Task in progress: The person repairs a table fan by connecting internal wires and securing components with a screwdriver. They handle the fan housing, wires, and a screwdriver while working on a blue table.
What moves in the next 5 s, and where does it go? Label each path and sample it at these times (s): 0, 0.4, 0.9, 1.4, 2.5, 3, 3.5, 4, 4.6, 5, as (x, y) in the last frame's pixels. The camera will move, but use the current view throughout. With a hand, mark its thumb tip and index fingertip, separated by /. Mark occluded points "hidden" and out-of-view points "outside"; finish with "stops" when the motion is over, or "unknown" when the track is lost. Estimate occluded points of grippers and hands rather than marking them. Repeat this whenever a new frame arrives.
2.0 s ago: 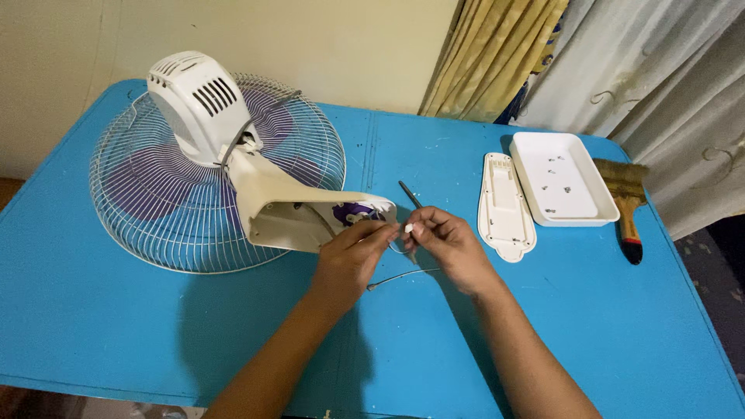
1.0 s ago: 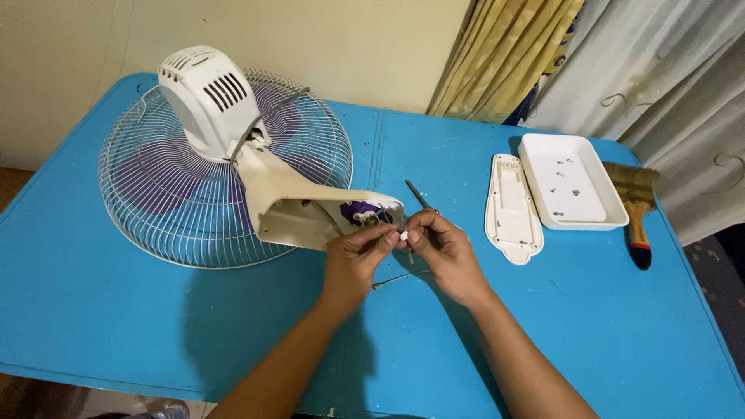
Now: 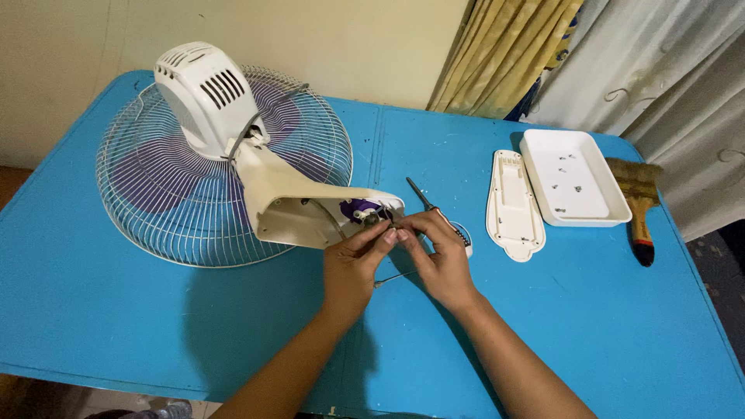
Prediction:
small white plastic piece: (395, 229) (382, 236) (382, 237) (377, 234) (364, 230) stops
left hand: (391, 234)/(390, 221) (377, 247)/(382, 235) (377, 252)/(383, 235) (376, 263)/(372, 233) (383, 264)/(357, 232) stops
right hand: (402, 234)/(402, 224) (390, 254)/(386, 238) (393, 245)/(388, 233) (386, 241)/(381, 230) (366, 235)/(367, 228) (367, 237)/(366, 229) (369, 232)/(371, 227) (367, 232)/(370, 228) (369, 234)/(370, 228) (373, 237)/(372, 230)

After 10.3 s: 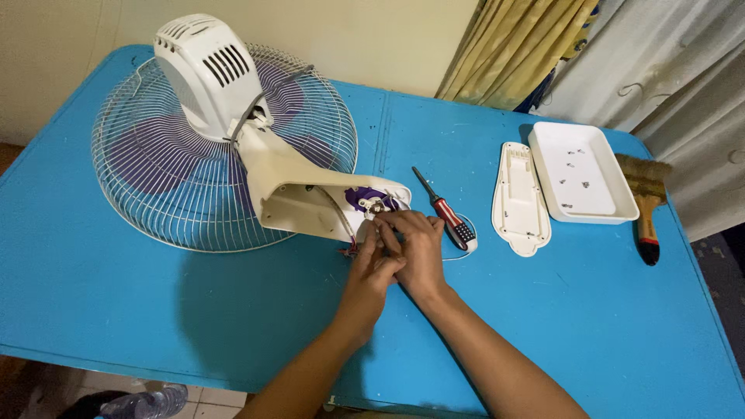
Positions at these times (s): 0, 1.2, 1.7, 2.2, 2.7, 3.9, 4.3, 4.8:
left hand: (398, 258)/(376, 226) (397, 249)/(388, 221) (393, 253)/(376, 218) (391, 249)/(385, 222) (391, 251)/(385, 223) (387, 246)/(369, 220) (386, 252)/(371, 218) (380, 236)/(381, 218)
right hand: (380, 238)/(380, 218) (377, 225)/(376, 218) (381, 238)/(379, 216) (377, 223)/(380, 218) (379, 225)/(380, 216) (391, 233)/(379, 214) stops

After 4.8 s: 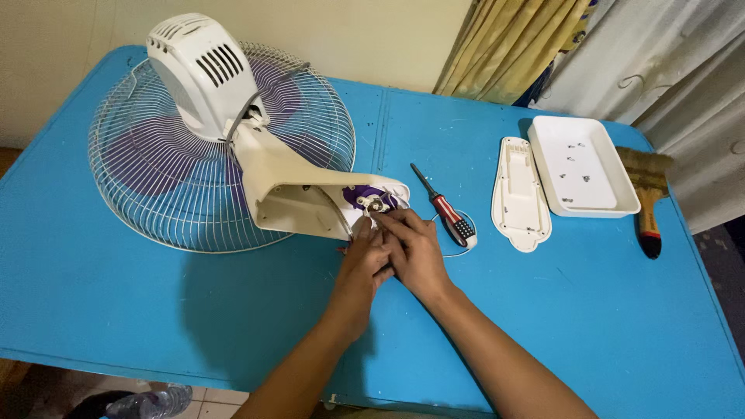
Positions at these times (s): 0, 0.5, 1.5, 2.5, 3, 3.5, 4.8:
left hand: (376, 233)/(377, 215) (371, 232)/(373, 215) (393, 252)/(366, 218) (398, 258)/(365, 215) (397, 259)/(366, 215) (398, 260)/(366, 214) (392, 266)/(363, 211)
right hand: (386, 235)/(373, 212) (389, 236)/(375, 214) (398, 227)/(372, 224) (408, 218)/(375, 220) (408, 221)/(374, 221) (404, 224)/(370, 221) (396, 231)/(384, 216)

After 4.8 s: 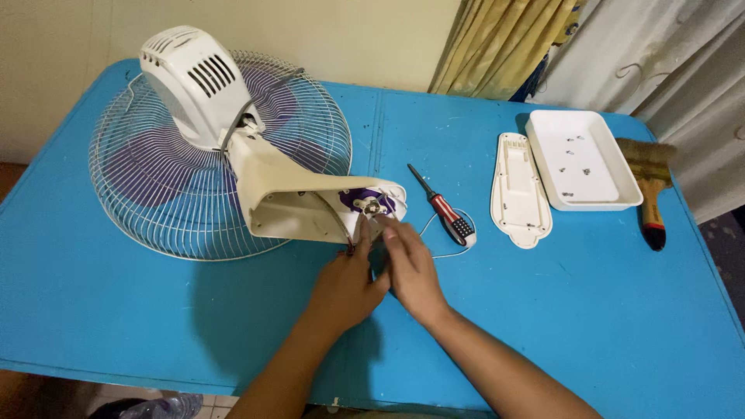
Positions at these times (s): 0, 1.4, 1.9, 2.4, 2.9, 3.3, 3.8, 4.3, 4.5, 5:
white pull cord with knob: (470, 240) (466, 240) (466, 241) (466, 241) (467, 241) (467, 240) (468, 241) (468, 240) (467, 240) (504, 237)
left hand: (388, 267)/(357, 213) (379, 267)/(359, 218) (380, 269)/(358, 218) (380, 268)/(358, 217) (381, 267)/(359, 220) (382, 267)/(355, 222) (382, 267)/(355, 219) (381, 267)/(356, 219) (381, 267)/(356, 221) (389, 263)/(384, 232)
right hand: (390, 232)/(378, 218) (373, 229)/(369, 212) (371, 226)/(371, 212) (371, 230)/(369, 216) (374, 227)/(375, 214) (379, 229)/(376, 215) (375, 233)/(372, 216) (374, 231)/(373, 217) (379, 228)/(377, 215) (450, 195)/(456, 181)

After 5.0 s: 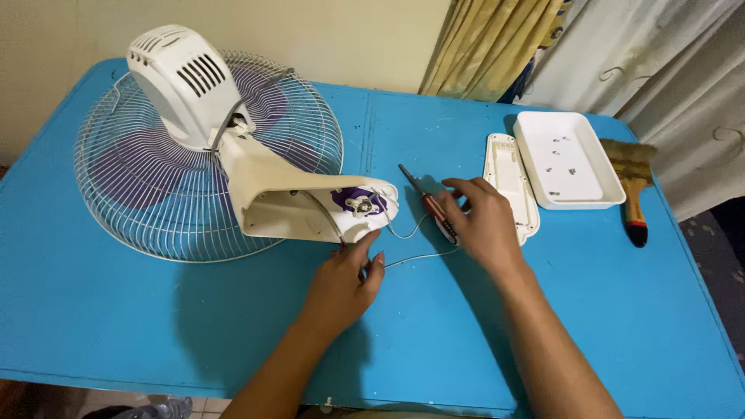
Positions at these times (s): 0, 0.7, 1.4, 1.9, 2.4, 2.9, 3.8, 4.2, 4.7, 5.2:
screwdriver with stars-and-stripes handle: (431, 205) (439, 201) (464, 201) (456, 201) stops
yellow-green fan switch with wires: hidden (356, 250) (356, 250) (356, 250) (356, 250) (356, 250) (371, 254) (378, 253) (371, 251) (371, 245)
left hand: (380, 263)/(375, 233) (411, 281)/(415, 266) (446, 291)/(454, 267) (464, 268)/(470, 247) (462, 269)/(468, 251) (461, 272)/(470, 253) (371, 274)/(363, 249) (368, 275)/(358, 252) (358, 269)/(344, 242) (360, 276)/(345, 254)
right hand: (440, 195)/(446, 182) (446, 225)/(455, 205) (464, 230)/(479, 208) (523, 222)/(528, 216) (565, 214)/(561, 204) (538, 208)/(542, 210) (388, 259)/(385, 248) (387, 247)/(383, 241) (387, 258)/(381, 257) (386, 240)/(382, 243)

